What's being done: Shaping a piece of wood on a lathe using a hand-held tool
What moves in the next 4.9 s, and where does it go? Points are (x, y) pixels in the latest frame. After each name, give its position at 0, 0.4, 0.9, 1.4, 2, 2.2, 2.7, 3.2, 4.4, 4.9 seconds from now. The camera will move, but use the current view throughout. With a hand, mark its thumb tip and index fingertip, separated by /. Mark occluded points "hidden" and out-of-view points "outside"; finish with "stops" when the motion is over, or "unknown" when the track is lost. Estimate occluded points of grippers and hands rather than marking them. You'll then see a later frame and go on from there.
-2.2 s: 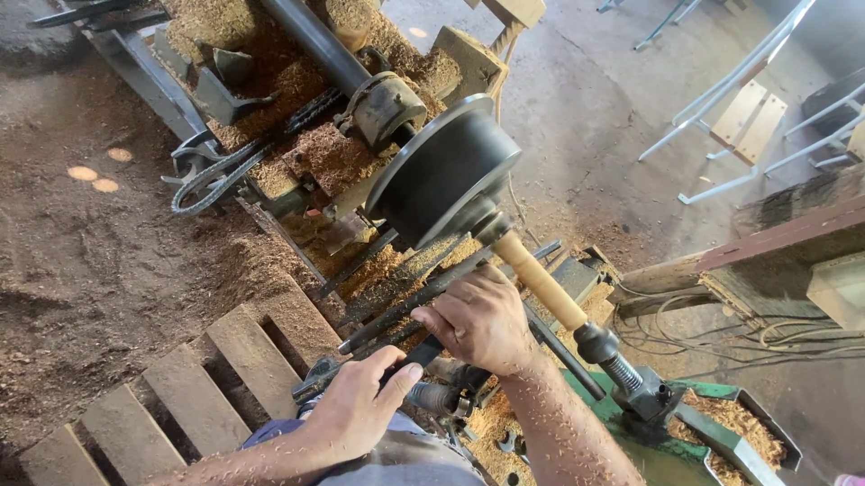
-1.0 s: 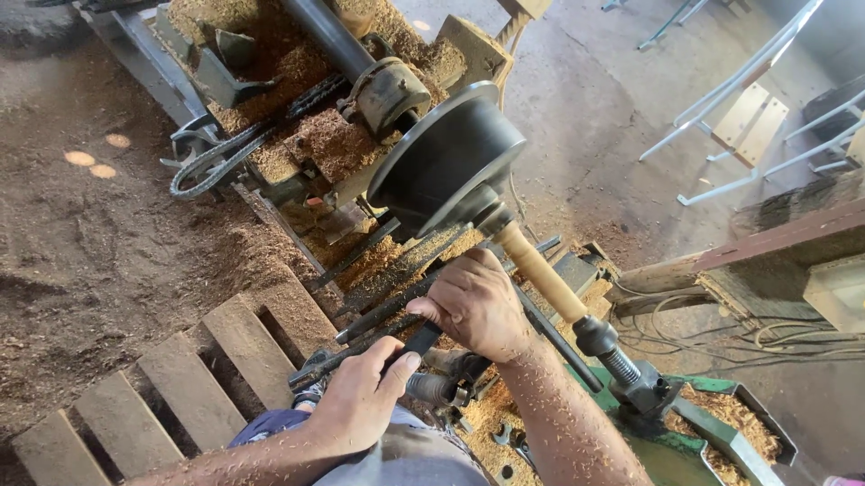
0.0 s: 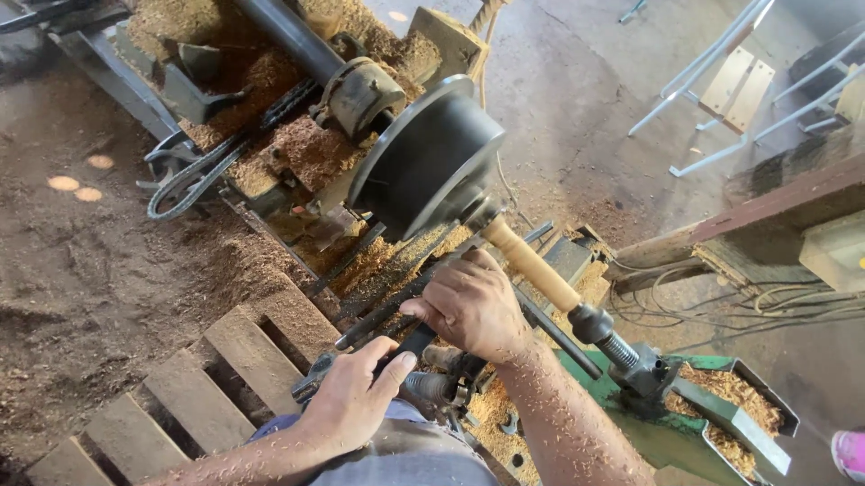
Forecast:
black-handled turning chisel: (415, 342) (420, 341) (430, 344) (440, 346) (451, 353) (455, 355) (468, 361) (470, 365) (435, 344) (421, 335)
left hand: (410, 354)/(402, 360) (412, 357)/(403, 360) (419, 359)/(411, 368) (429, 361)/(419, 367) (434, 367)/(422, 362) (439, 366)/(428, 358) (447, 373)/(440, 375) (450, 375)/(439, 375) (420, 356)/(414, 363) (407, 349)/(399, 353)
right hand: (402, 305)/(447, 312) (410, 305)/(454, 314) (423, 306)/(464, 318) (436, 313)/(476, 324) (459, 324)/(495, 336) (466, 328)/(497, 339) (486, 339)/(515, 348) (494, 349)/(511, 347) (442, 322)/(476, 321) (423, 310)/(452, 307)

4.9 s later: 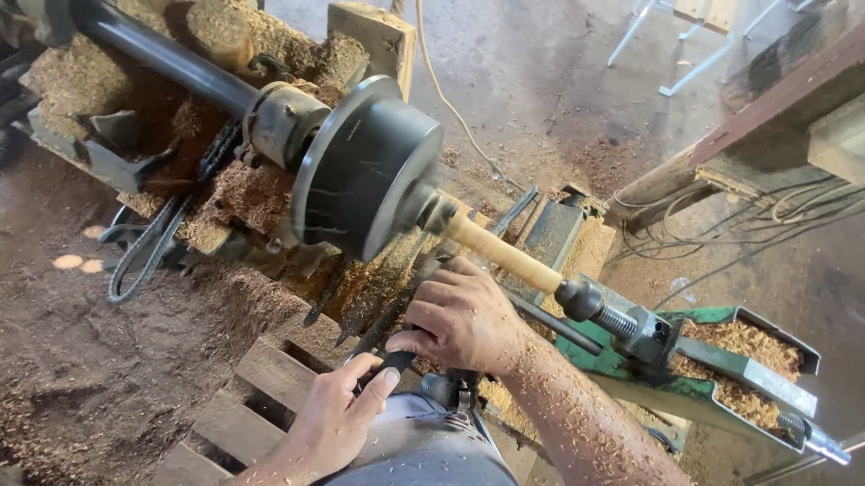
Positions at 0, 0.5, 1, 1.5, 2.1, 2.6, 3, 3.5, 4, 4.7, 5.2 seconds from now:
black-handled turning chisel: (400, 359) (392, 357) (393, 360) (396, 360) (393, 356) (395, 354) (398, 353) (407, 357) (420, 362) (430, 365) (441, 368)
left hand: (392, 374)/(391, 375) (387, 373)/(387, 373) (390, 377)/(391, 387) (393, 377)/(394, 388) (391, 372)/(391, 377) (391, 372)/(389, 369) (393, 372)/(393, 373) (402, 372)/(403, 375) (412, 379)/(409, 379) (420, 379)/(416, 376) (427, 382)/(425, 385)
right hand: (385, 344)/(420, 328) (371, 345)/(415, 328) (366, 345)/(409, 332) (369, 346)/(412, 333) (370, 336)/(415, 327) (371, 332)/(416, 326) (376, 330)/(422, 326) (386, 328)/(431, 329) (402, 331)/(447, 333) (416, 335)/(462, 340) (431, 339)/(478, 345)

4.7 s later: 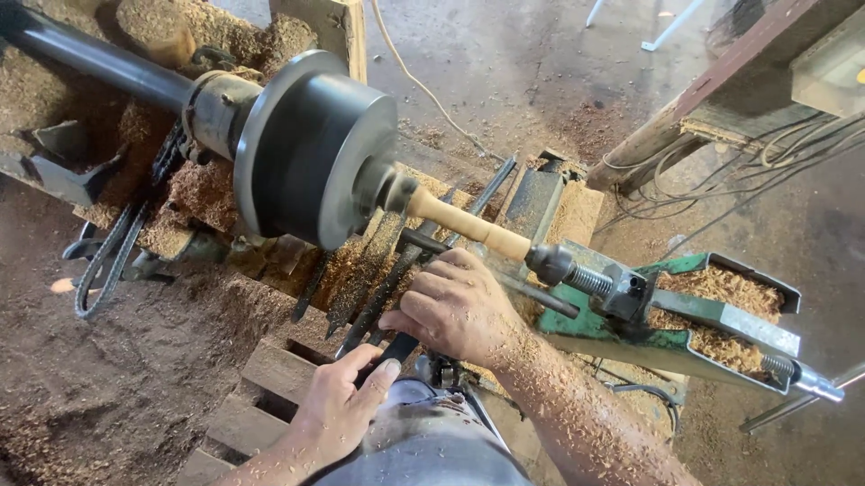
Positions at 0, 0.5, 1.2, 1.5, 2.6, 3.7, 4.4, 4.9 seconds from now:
black-handled turning chisel: (400, 347) (412, 348) (429, 353) (430, 354) (404, 340) (420, 341) (412, 337) (400, 333)
left hand: (394, 363)/(394, 360) (402, 364)/(404, 368) (417, 367)/(416, 376) (418, 369)/(415, 377) (389, 362)/(392, 372) (404, 357)/(398, 371) (396, 355)/(390, 369) (385, 351)/(381, 364)
right hand: (374, 317)/(424, 318) (391, 321)/(442, 322) (417, 323)/(464, 327) (422, 324)/(469, 327) (392, 312)/(440, 315) (423, 313)/(462, 317) (416, 306)/(456, 310) (396, 302)/(444, 309)

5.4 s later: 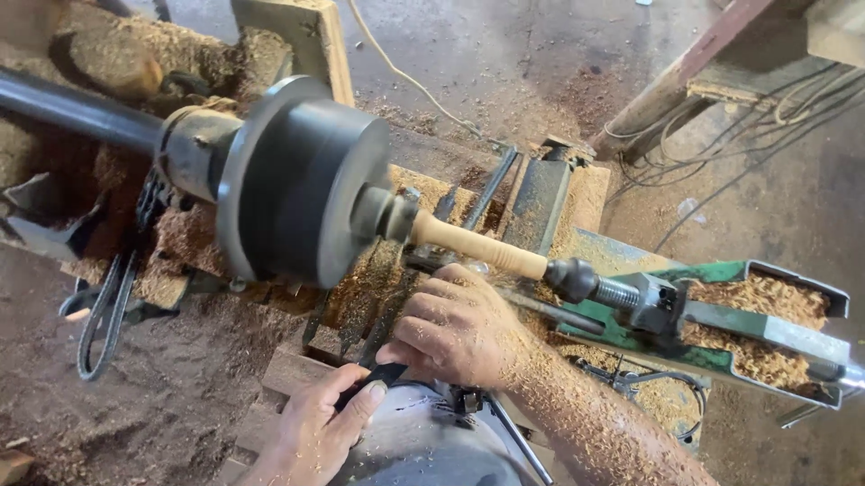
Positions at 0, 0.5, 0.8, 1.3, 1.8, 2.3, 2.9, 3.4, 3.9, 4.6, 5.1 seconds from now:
black-handled turning chisel: (388, 371) (391, 370) (395, 370) (420, 374) (430, 376) (436, 376) (408, 373) (390, 370) (383, 369) (587, 442) (543, 465)
left hand: (378, 388)/(380, 397) (381, 387)/(382, 387) (383, 386)/(387, 389) (407, 386)/(407, 394) (414, 385)/(408, 394) (421, 385)/(410, 386) (397, 386)/(391, 392) (383, 385)/(385, 391) (383, 395)/(383, 412) outside/(509, 440) outside
right hand: (375, 351)/(411, 340) (373, 351)/(427, 344) (377, 348)/(430, 344) (413, 352)/(458, 348) (436, 359)/(461, 346) (448, 365)/(464, 343) (407, 358)/(440, 342) (382, 356)/(420, 340) (386, 397)/(391, 354) (538, 469)/(503, 434) (556, 468)/outside

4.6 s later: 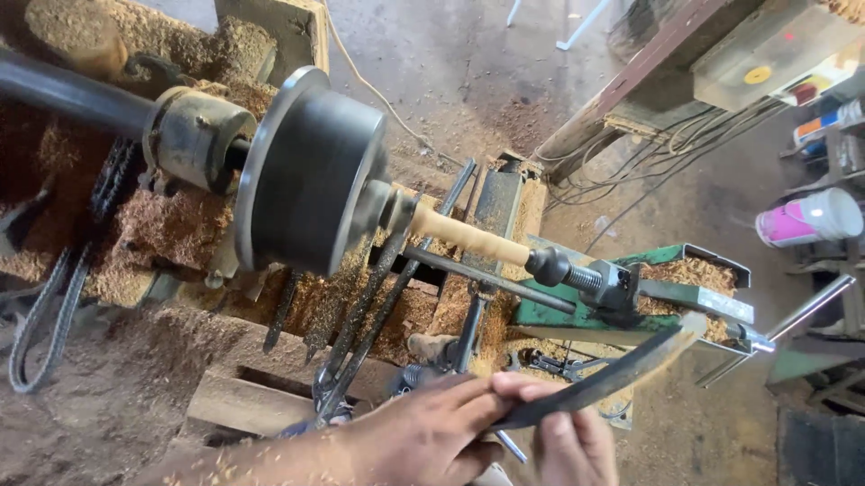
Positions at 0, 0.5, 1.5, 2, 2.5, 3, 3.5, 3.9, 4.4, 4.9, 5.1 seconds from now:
black-handled turning chisel: (595, 386) (550, 418) (505, 364) (511, 359) (522, 359) (530, 362) (541, 368) (546, 373) (548, 375) (536, 371) (521, 363)
left hand: (496, 448)/(527, 395) (604, 465)/(591, 426) (551, 327)/(520, 323) (551, 313)/(525, 313) (566, 311)/(534, 314) (579, 318)/(545, 319) (591, 325)/(557, 327) (596, 338)/(562, 334) (598, 341)/(565, 337) (584, 327)/(550, 330) (564, 317)/(530, 321)
right hand: (555, 416)/(516, 393) (552, 426)/(539, 453) (513, 393)/(480, 409) (519, 392)/(485, 405) (528, 391)/(495, 408) (535, 393)/(501, 409) (544, 396)/(509, 412) (551, 401)/(513, 414) (553, 405)/(513, 417) (539, 399)/(503, 411) (525, 392)/(491, 404)

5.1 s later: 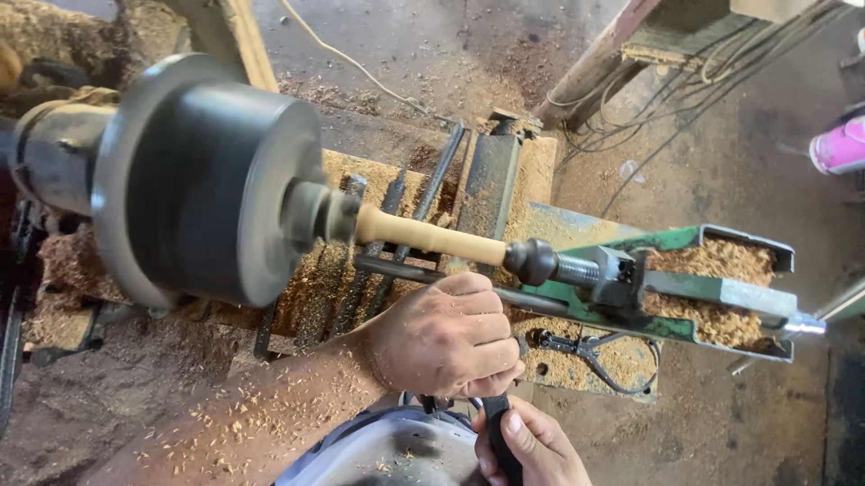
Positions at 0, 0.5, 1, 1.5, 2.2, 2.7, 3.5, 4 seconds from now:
black-handled turning chisel: (493, 396) (459, 386) (445, 384) (431, 380) (450, 386) (460, 387) (436, 373) (403, 369)
left hand: (528, 357)/(490, 359) (471, 347)/(448, 346) (444, 338)/(423, 341) (427, 334)/(405, 337) (453, 340)/(432, 343) (465, 341)/(441, 343) (425, 327)/(410, 327) (424, 327)/(406, 330)
right hand: (508, 417)/(473, 428) (487, 411)/(457, 419) (476, 406)/(447, 416) (462, 396)/(435, 416) (481, 411)/(450, 422) (485, 412)/(456, 425) (470, 398)/(442, 416) unknown

